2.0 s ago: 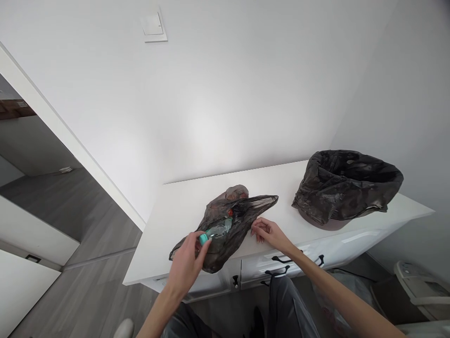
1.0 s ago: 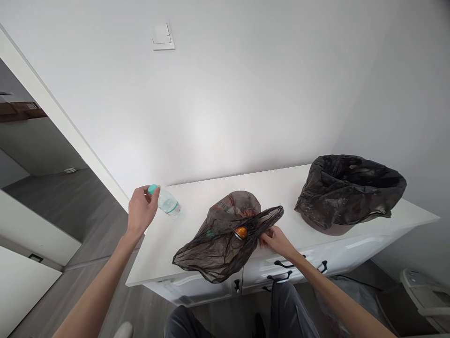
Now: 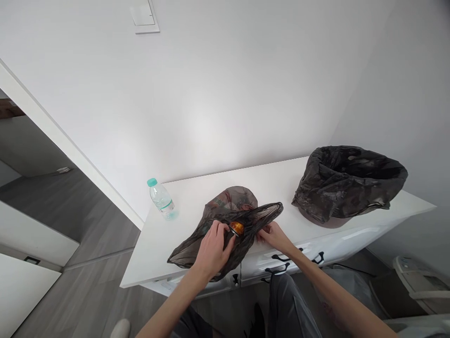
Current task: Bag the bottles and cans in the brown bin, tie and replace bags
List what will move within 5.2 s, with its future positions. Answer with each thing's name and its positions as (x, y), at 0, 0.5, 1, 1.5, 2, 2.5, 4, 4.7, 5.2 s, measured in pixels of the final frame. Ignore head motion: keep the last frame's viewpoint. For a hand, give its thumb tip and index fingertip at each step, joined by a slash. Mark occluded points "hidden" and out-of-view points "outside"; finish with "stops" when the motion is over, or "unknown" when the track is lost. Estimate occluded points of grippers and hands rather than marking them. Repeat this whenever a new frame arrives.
orange soda can: (237, 228) (236, 226) (161, 225) (160, 224) (161, 215) stops
clear plastic bottle with teal cap: hidden hidden hidden hidden hidden hidden (135, 232) (142, 227) (142, 224)
translucent black plastic bag: (225, 225) (223, 227) (222, 234) (222, 235) (222, 234) (222, 233) (222, 233) (221, 233) (226, 231)
left hand: (232, 238)/(231, 235) (239, 231)/(236, 215) (162, 225)/(148, 220) (165, 215)/(150, 219) (170, 211)/(150, 206) (208, 249)/(211, 241) (123, 216)/(120, 217) (132, 215)/(126, 209) (213, 251)/(222, 243)

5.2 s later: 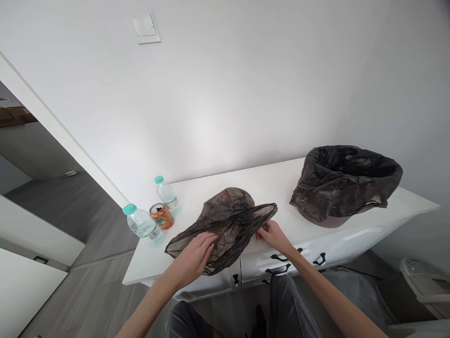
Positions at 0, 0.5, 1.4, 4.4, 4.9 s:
translucent black plastic bag: (224, 230) (219, 227) (220, 219) (204, 265) (228, 238)
left hand: (210, 248)/(220, 241) (217, 216)/(218, 206) (224, 214)/(225, 208) unknown
right hand: (254, 226)/(258, 234) (254, 222)/(254, 226) (221, 226)/(216, 223) (236, 222)/(235, 216) (261, 190)/(261, 190)

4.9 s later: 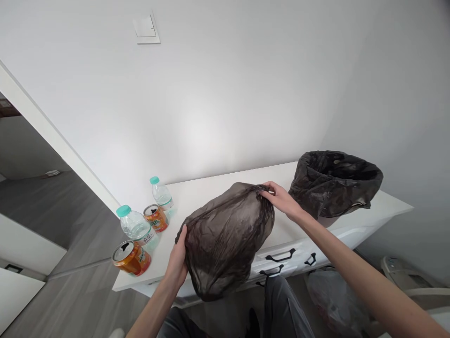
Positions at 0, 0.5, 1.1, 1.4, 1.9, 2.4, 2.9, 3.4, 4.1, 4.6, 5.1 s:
translucent black plastic bag: (225, 239) (225, 231) (229, 224) (232, 229) (227, 222) (231, 225) (236, 226) (229, 231) stops
right hand: (258, 192)/(257, 191) (247, 198)/(247, 186) (256, 224)/(250, 210) (267, 246)/(257, 225) (262, 229)/(258, 226) (268, 241)/(265, 234) (266, 247)/(262, 235) (215, 209)/(215, 213) (237, 229)/(234, 220) (241, 226)/(235, 214) (219, 244)/(219, 227)

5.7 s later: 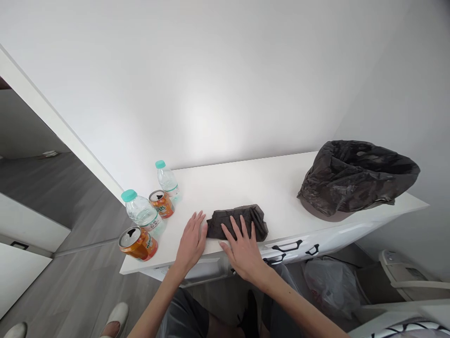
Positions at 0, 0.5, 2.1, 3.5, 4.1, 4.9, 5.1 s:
translucent black plastic bag: (237, 223) (267, 177) (285, 173) stops
brown bin with black liner: (355, 180) (355, 180) (355, 180) (310, 177) (239, 186) stops
right hand: (221, 243)/(221, 224) (262, 184)/(258, 181) (268, 206)/(270, 195) (349, 184)/(333, 176) (277, 187)/(266, 184) (271, 199)/(271, 206) (276, 200)/(274, 208)

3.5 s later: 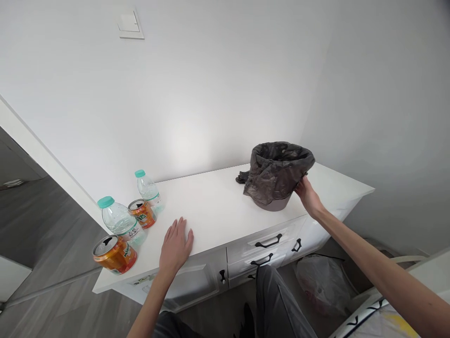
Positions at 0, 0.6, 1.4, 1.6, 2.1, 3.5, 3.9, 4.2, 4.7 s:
clear plastic bottle with teal cap: (148, 189) (148, 189) (148, 189) (148, 189) (148, 189) (206, 154) (201, 163) (202, 169) hidden
brown bin with black liner: (277, 176) (214, 188) stops
left hand: (190, 232)/(187, 221) (190, 231)/(187, 221) (189, 231)/(187, 221) (188, 232)/(186, 222) (167, 242)/(169, 223) (214, 135)/(209, 125) (213, 161)/(206, 152) (216, 174)/(212, 167) (190, 149)/(197, 159)
right hand: (306, 177)/(295, 172) (244, 183)/(238, 183) (244, 197)/(247, 204) (248, 197)/(249, 206) (251, 200)/(250, 209) (251, 199)/(250, 208) (252, 199)/(251, 208) (252, 198)/(251, 207) (249, 201)/(250, 211)

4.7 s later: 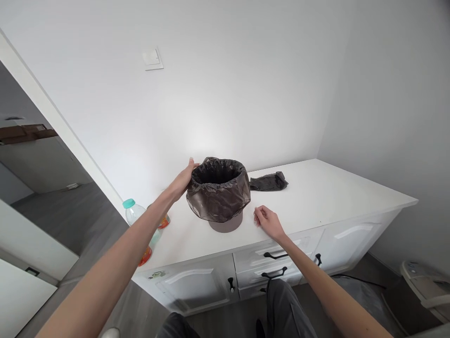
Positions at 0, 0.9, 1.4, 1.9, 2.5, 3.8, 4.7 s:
clear plastic bottle with teal cap: (137, 217) (137, 217) (140, 224) (174, 137) (215, 175) (215, 175) hidden
orange soda can: (144, 256) (144, 256) (144, 256) (144, 256) (144, 256) (144, 256) (150, 181)
left hand: (195, 158)/(204, 167) (183, 154)/(187, 166) (140, 205)/(142, 204) (166, 131)/(166, 120) (202, 162)/(206, 161) (181, 179)/(179, 168) (145, 181)/(133, 168)

